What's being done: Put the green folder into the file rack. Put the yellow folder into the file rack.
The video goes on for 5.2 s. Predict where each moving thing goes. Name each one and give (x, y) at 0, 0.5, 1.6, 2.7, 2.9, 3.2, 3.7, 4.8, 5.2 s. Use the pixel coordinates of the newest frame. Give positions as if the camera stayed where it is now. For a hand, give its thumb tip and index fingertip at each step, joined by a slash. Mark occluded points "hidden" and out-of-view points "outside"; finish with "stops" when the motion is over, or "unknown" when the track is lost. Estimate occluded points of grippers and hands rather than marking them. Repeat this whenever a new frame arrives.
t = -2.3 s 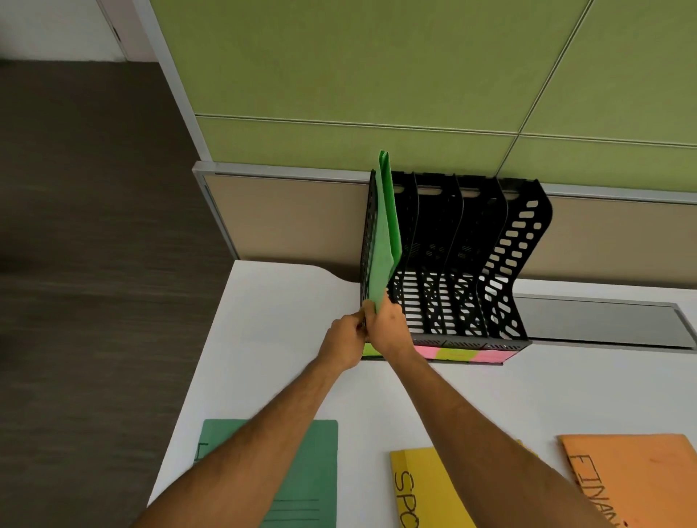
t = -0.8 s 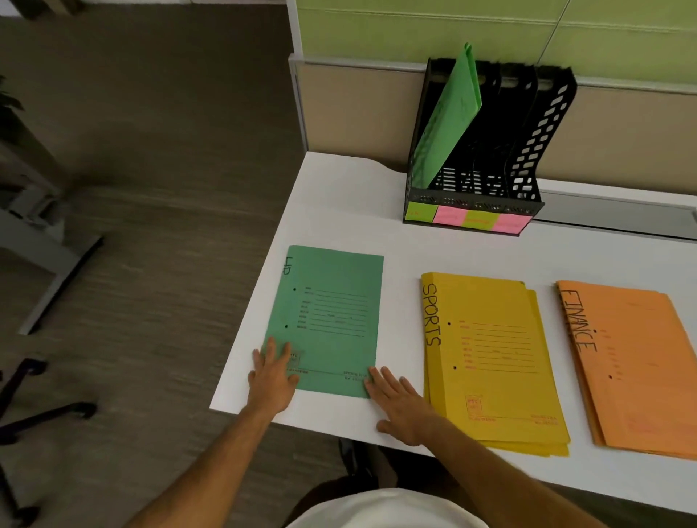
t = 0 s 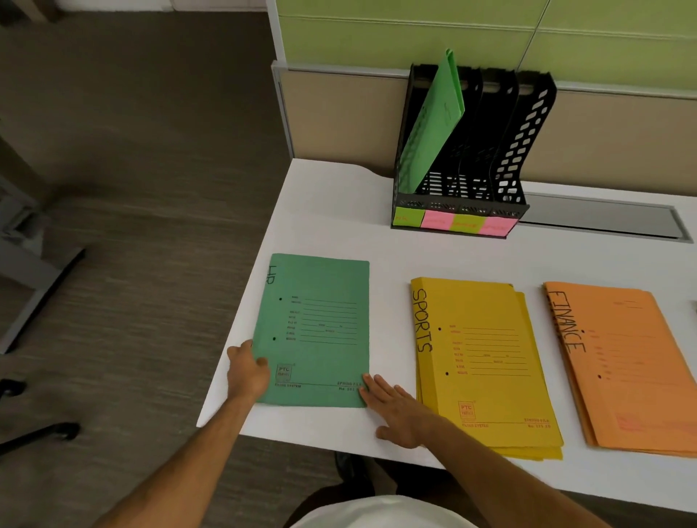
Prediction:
dark green HR folder: (314, 330) (336, 308) (533, 242) (458, 68) (457, 63) (433, 88) (427, 120) stops
left hand: (260, 359)/(259, 347) (278, 331)/(282, 316) (389, 226)/(389, 194) (393, 214)/(399, 191) (391, 213)/(399, 190) (392, 212)/(399, 195) (391, 214)/(402, 190) (433, 363)/(424, 330) (446, 406)/(434, 369)
right hand: (376, 429)/(364, 383) (401, 350)/(406, 338) (539, 242)/(534, 228) (448, 108)/(448, 109) (437, 111)/(440, 110) (416, 148)/(426, 125) (408, 181)/(410, 169) (502, 393)/(506, 360) (531, 439)/(524, 398)

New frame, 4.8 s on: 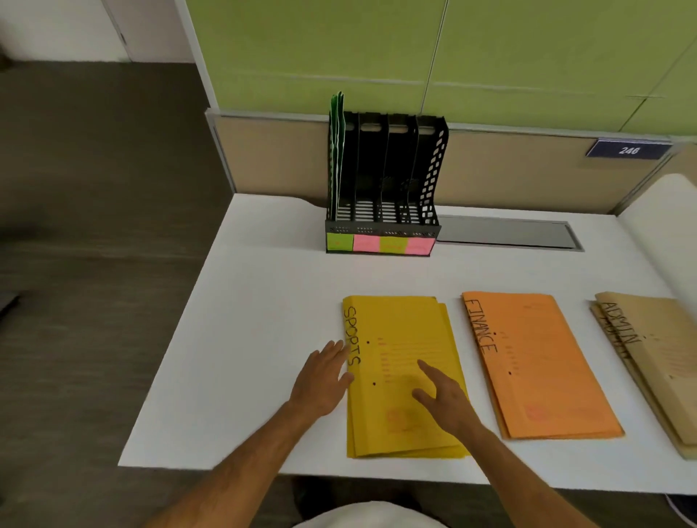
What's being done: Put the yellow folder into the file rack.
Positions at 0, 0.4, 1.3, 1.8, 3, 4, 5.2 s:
yellow SPORTS folder: (401, 372) (401, 372) (394, 363) (394, 353) (409, 289) (447, 149) (367, 145)
left hand: (353, 372)/(346, 343) (369, 413)/(360, 380) (376, 405)/(360, 381) (359, 377)/(354, 361) (313, 278)/(313, 256) (325, 243)/(333, 215) (326, 242)/(334, 215)
right hand: (418, 394)/(422, 364) (450, 437)/(444, 399) (461, 452)/(444, 410) (466, 396)/(465, 377) (425, 283)/(425, 272) (433, 173)/(427, 159) (358, 195)/(362, 190)

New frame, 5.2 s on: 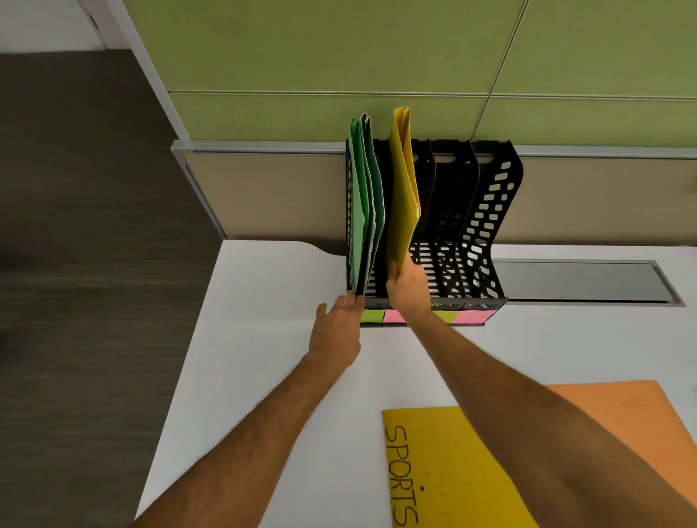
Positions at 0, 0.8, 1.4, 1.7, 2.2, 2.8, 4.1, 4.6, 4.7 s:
yellow SPORTS folder: (403, 191) (400, 208) stops
second yellow SPORTS folder: (452, 474) (452, 474) (452, 474) (452, 474) (452, 474) (451, 502) (465, 467) (565, 429) (588, 398)
left hand: (352, 330)/(360, 291) (358, 420)/(356, 373) outside/(403, 516) outside outside outside outside/(364, 493) (356, 443)/(351, 395) (359, 407)/(350, 360)
right hand: (393, 262)/(397, 252) (433, 426)/(443, 381) outside outside outside outside outside/(547, 495) (646, 525)/(637, 479) (657, 500)/(647, 456)

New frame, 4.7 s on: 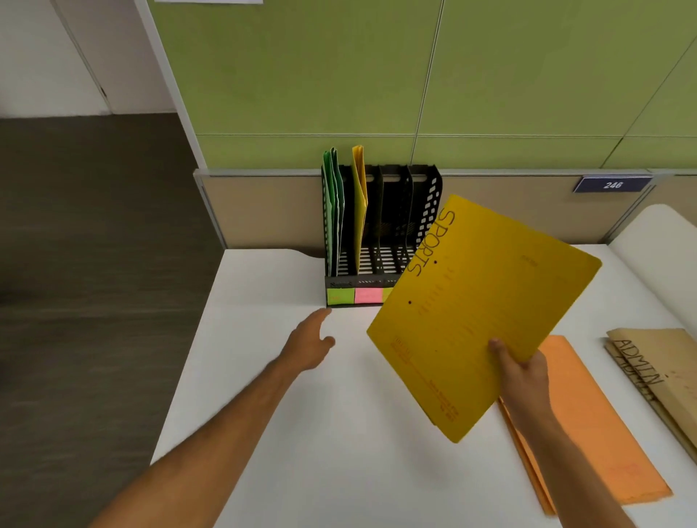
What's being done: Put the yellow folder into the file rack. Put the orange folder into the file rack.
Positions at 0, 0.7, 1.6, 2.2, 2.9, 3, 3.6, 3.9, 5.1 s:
second yellow SPORTS folder: (479, 310) (431, 174) (368, 191) (372, 208) stops
orange FINANCE folder: (594, 425) (594, 425) (594, 425) (594, 425) (594, 425) (594, 425) (594, 425) (594, 425) (549, 407)
left hand: (332, 337)/(326, 308) (330, 304)/(329, 273) (325, 300)/(328, 270) (338, 317)/(333, 285) (407, 430)/(398, 387) (422, 437)/(411, 394) (534, 472)/(510, 427) (547, 474)/(520, 434) (538, 465)/(536, 440)
right hand: (498, 336)/(500, 323) (432, 205)/(429, 210) (361, 247)/(362, 242) (377, 312)/(381, 292) (473, 443)/(475, 409) (493, 454)/(496, 420) (613, 487)/(605, 451) (633, 486)/(628, 453) (641, 474)/(634, 447)

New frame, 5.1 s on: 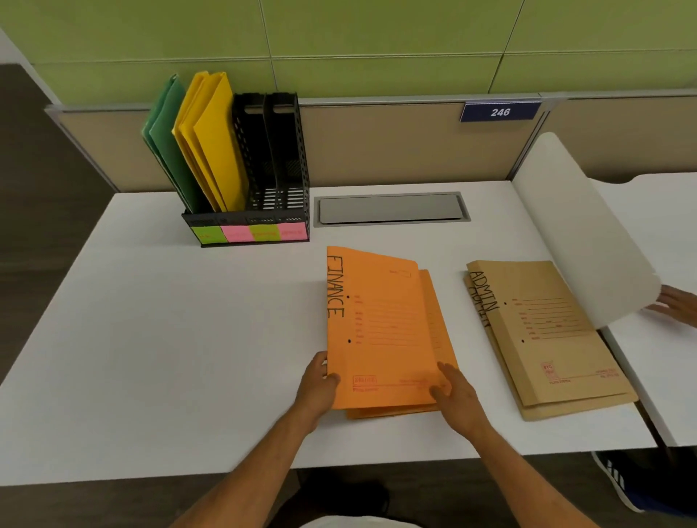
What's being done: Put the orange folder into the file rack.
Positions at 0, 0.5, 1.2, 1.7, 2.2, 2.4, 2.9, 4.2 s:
orange FINANCE folder: (382, 331) (339, 324) (263, 323) (249, 327) (277, 273) (284, 229) (288, 112) (247, 136)
left hand: (333, 376)/(337, 356) (273, 378)/(281, 353) (176, 355)/(192, 333) (165, 352)/(180, 330) (180, 266)/(180, 239) (198, 239)/(195, 205) (203, 245)/(205, 210) (204, 243)/(206, 209)
right hand: (431, 384)/(440, 363) (393, 356)/(390, 347) (274, 344)/(280, 324) (249, 334)/(260, 320) (270, 287)/(279, 275) (269, 251)/(270, 241) (264, 157)/(268, 159) (233, 200)/(239, 193)

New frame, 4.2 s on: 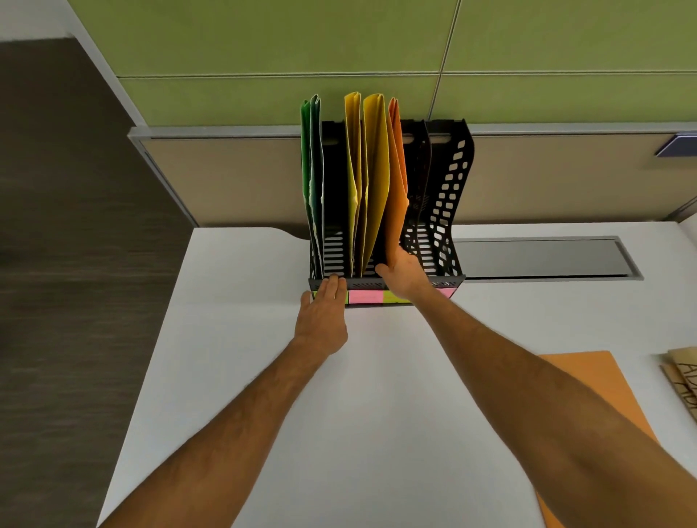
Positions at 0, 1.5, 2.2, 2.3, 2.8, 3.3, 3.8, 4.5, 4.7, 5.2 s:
second orange FINANCE folder: (594, 397) (594, 397) (594, 397) (557, 437) (555, 433) (519, 428) (460, 414) (444, 421) (464, 391) (547, 300)
left hand: (340, 322)/(340, 276) outside/(532, 484) outside/(574, 513) outside/(596, 519) outside/(573, 510) outside/(533, 508) (423, 509)/(425, 482) (361, 475)/(371, 446) (360, 418)/(361, 384) (352, 318)/(347, 272)
right hand: (380, 266)/(382, 255) outside/(651, 508) outside/(688, 520) outside/(689, 519) outside/(688, 521) outside/(669, 514) (566, 524)/(549, 492) (516, 470)/(499, 444) (532, 441)/(521, 415) (618, 361)/(611, 331)

